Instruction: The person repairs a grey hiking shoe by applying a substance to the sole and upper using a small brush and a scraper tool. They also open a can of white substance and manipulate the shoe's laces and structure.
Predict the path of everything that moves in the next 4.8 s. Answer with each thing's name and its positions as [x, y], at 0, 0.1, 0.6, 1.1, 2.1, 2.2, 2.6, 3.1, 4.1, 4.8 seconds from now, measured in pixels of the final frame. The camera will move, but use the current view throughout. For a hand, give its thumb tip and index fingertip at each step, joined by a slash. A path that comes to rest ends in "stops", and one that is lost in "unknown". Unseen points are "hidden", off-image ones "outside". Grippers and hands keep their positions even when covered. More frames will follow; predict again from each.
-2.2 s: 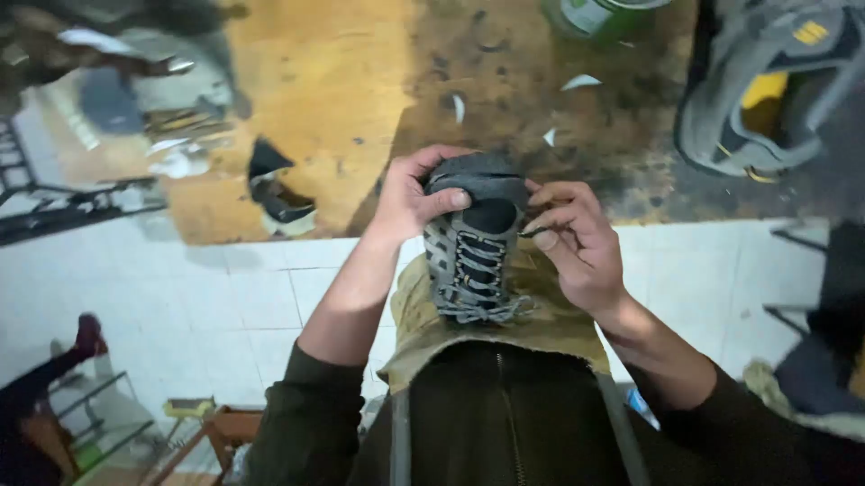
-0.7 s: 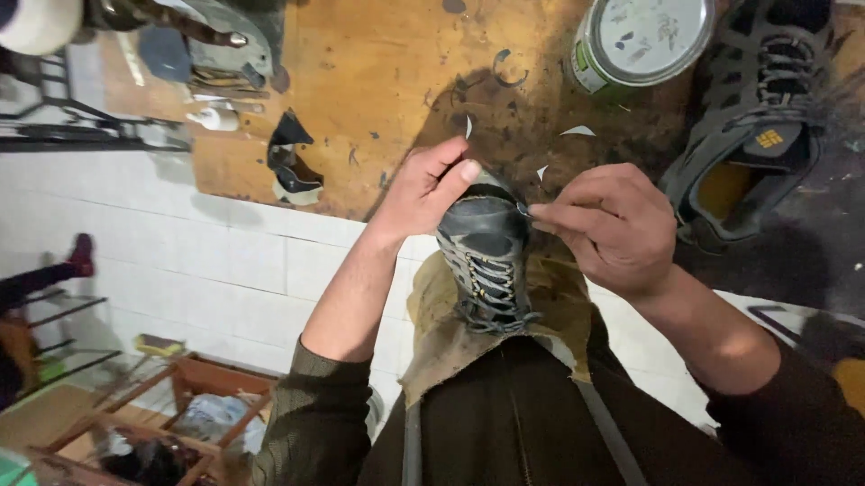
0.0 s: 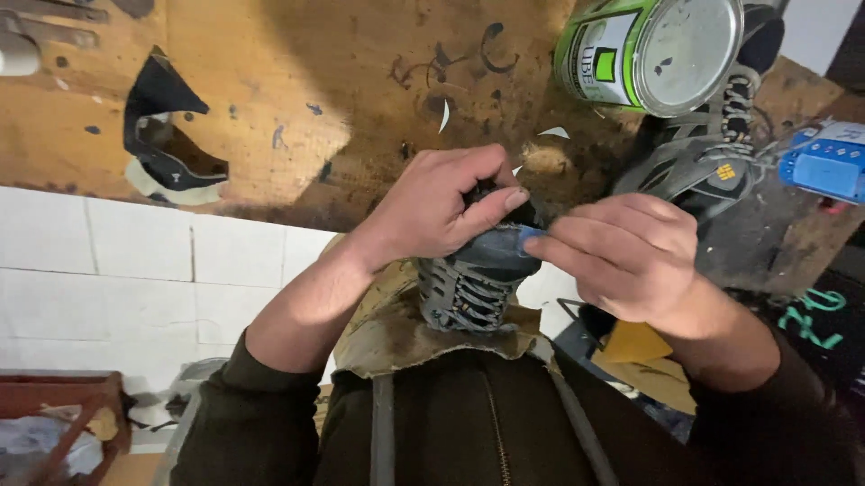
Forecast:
grey hiking shoe: [476, 265] [470, 264] [464, 263] [467, 262] [463, 254] [461, 257] [457, 262] [460, 263] [470, 256] [478, 259]
small blue sandpaper piece: [528, 240] [534, 246] [507, 234] [506, 235] [526, 238] [507, 236] [503, 240] [523, 245] [550, 242] [520, 245]
right hand: [580, 243]/[536, 246] [592, 244]/[536, 252] [513, 234]/[510, 238] [510, 237]/[513, 237] [566, 241]/[526, 243] [532, 244]/[508, 240] [507, 242]/[505, 248] [556, 247]/[524, 247] [586, 252]/[554, 247] [525, 256]/[516, 255]

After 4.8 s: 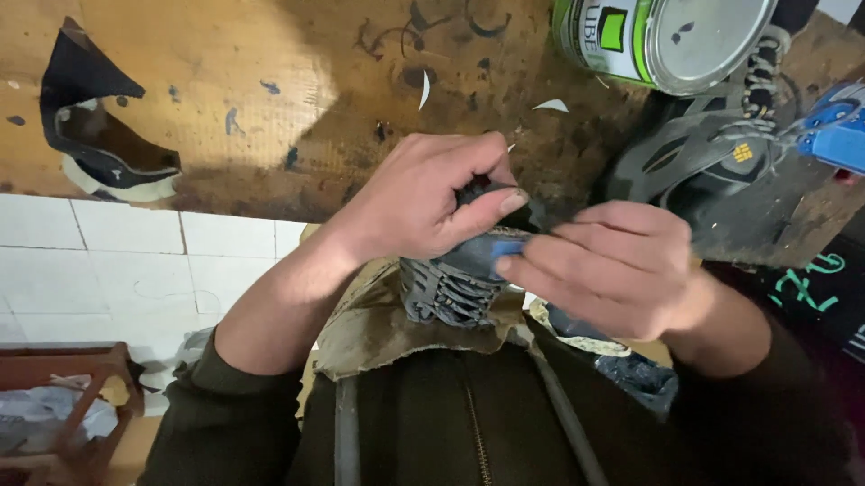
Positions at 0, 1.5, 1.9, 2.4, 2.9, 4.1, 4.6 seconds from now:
grey hiking shoe: [459, 267] [543, 265] [539, 265] [550, 266] [550, 273] [549, 284] [553, 276]
small blue sandpaper piece: [507, 252] [558, 233] [569, 233] [557, 221] [547, 226] [557, 244] [584, 265]
left hand: [518, 198]/[500, 191] [541, 211]/[500, 196] [535, 223]/[494, 201] [539, 228]/[499, 204] [542, 242]/[505, 212] [544, 257]/[517, 234] [571, 220]/[531, 212]
right hand: [513, 264]/[502, 264] [554, 256]/[565, 236] [554, 241]/[570, 213] [544, 243]/[560, 187] [539, 252]/[550, 206] [556, 242]/[563, 232] [601, 264]/[584, 260]

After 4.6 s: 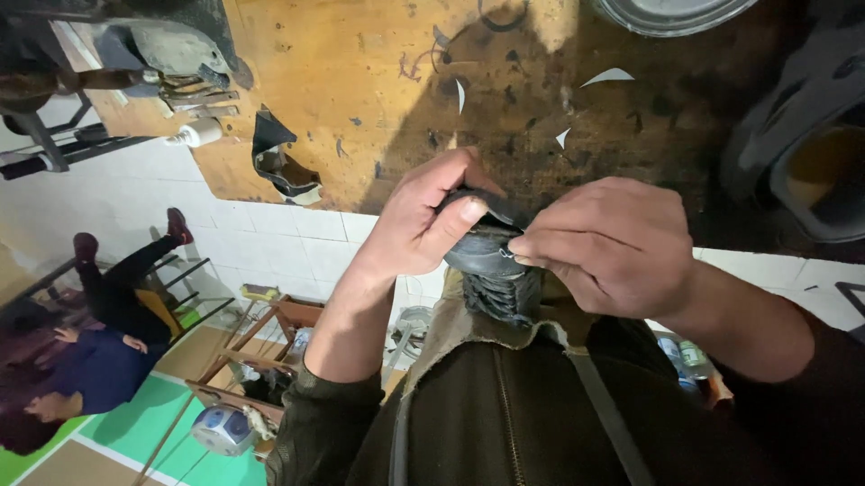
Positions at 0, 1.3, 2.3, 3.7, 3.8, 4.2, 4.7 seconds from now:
grey hiking shoe: [492, 262] [476, 256] [482, 265] [495, 253] [494, 251] [488, 254] [471, 261]
small blue sandpaper piece: [510, 251] [483, 236] hidden [512, 241] [505, 240] stops
left hand: [477, 205]/[493, 200] [465, 194]/[478, 194] [481, 185]/[490, 185] [462, 197]/[468, 205] [459, 190]/[475, 202] [468, 204]/[478, 206] [466, 211]/[477, 212]
right hand: [526, 251]/[517, 247] [504, 221]/[489, 230] [474, 221]/[462, 229] [532, 243]/[519, 237] [525, 246]/[513, 238] [528, 231]/[509, 235] [512, 282]/[474, 243]

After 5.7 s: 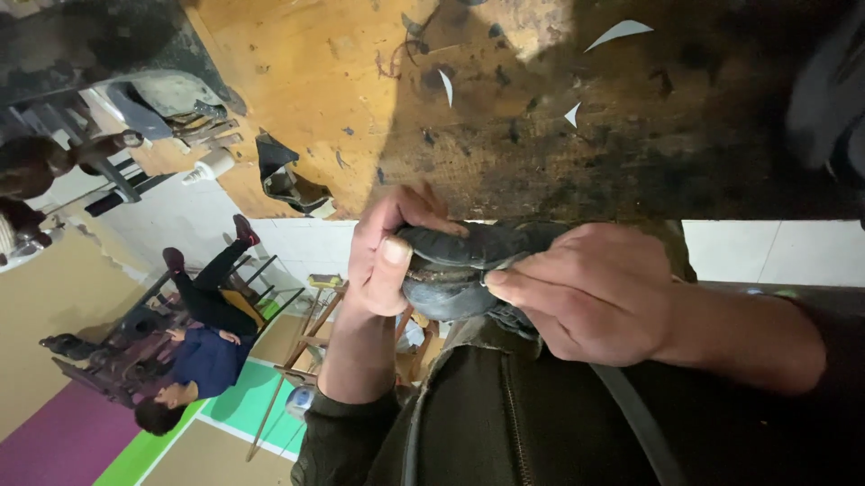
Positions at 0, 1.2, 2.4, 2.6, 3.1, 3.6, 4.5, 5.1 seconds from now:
grey hiking shoe: [470, 281] [474, 267] [486, 285] [503, 297] [525, 345] [524, 329] [458, 257] [429, 252]
small blue sandpaper piece: [487, 279] [535, 255] [525, 250] [556, 245] [603, 267] [603, 313] [476, 213] [474, 205]
left hand: [399, 244]/[449, 234] [379, 228]/[431, 222] [427, 230]/[458, 222] [457, 239]/[484, 207] [467, 310]/[475, 263] [452, 277]/[448, 268] [423, 160]/[436, 201] [416, 159]/[431, 200]
right hand: [507, 287]/[492, 277] [543, 263]/[551, 248] [549, 245]/[530, 252] [570, 246]/[572, 235] [592, 273]/[608, 233] [593, 300]/[592, 304] [480, 200]/[470, 204] [478, 192]/[473, 200]

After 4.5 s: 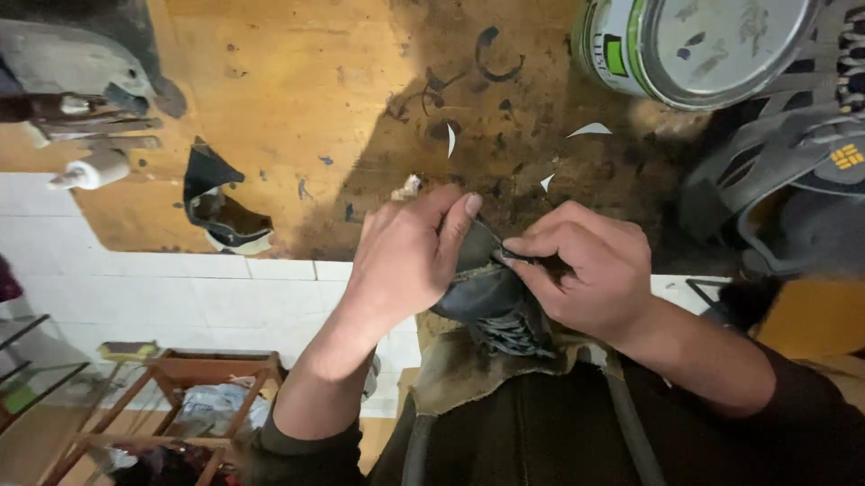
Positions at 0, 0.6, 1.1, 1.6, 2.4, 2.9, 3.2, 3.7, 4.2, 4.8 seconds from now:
grey hiking shoe: [492, 294] [465, 288] [464, 286] [468, 285] [470, 280] [479, 296] [468, 294] [455, 293] [468, 300] [475, 301]
small blue sandpaper piece: [511, 254] [506, 247] [514, 251] [509, 240] [520, 245] [521, 249] [532, 260] [548, 277] [546, 273] hidden
left hand: [472, 201]/[461, 242] [470, 198]/[455, 240] [477, 208]/[464, 238] [482, 209]/[470, 234] [480, 219]/[478, 224] [498, 229]/[471, 235] [484, 233]/[467, 237] [459, 300]/[491, 249] [473, 239]/[502, 245] [489, 229]/[499, 241]
right hand: [512, 243]/[511, 245] [509, 236]/[507, 242] [517, 244]/[513, 245] [519, 228]/[510, 235] [527, 233]/[525, 240] [514, 235]/[529, 248] [543, 244]/[550, 260] [553, 260]/[539, 264] [548, 261]/[545, 264] [535, 252]/[542, 258]

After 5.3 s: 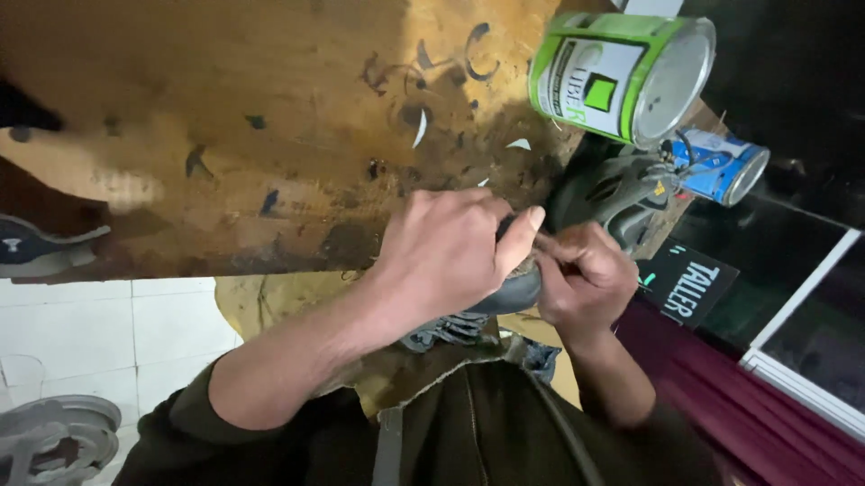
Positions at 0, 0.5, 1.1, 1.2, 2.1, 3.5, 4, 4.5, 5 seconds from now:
grey hiking shoe: [484, 300] [485, 300] [520, 292] [519, 286] [512, 256] [487, 268] [494, 276] [428, 306] [405, 310]
small blue sandpaper piece: hidden [529, 242] [524, 252] [523, 251] [510, 226] [492, 199] [498, 203] [481, 218] [476, 199]
left hand: [535, 215]/[490, 237] [530, 221]/[482, 242] [519, 271]/[518, 237] [519, 249]/[491, 234] [492, 186]/[463, 239] [461, 201]/[426, 241] [484, 192]/[477, 187] [456, 221]/[475, 196] [432, 234]/[447, 208]
right hand: [542, 239]/[542, 257] [527, 235]/[536, 242] [524, 250]/[533, 244] [522, 249]/[531, 246] [506, 221]/[519, 222] [488, 187]/[506, 197] [512, 171]/[534, 208] [483, 215]/[501, 213] [476, 202]/[498, 196]

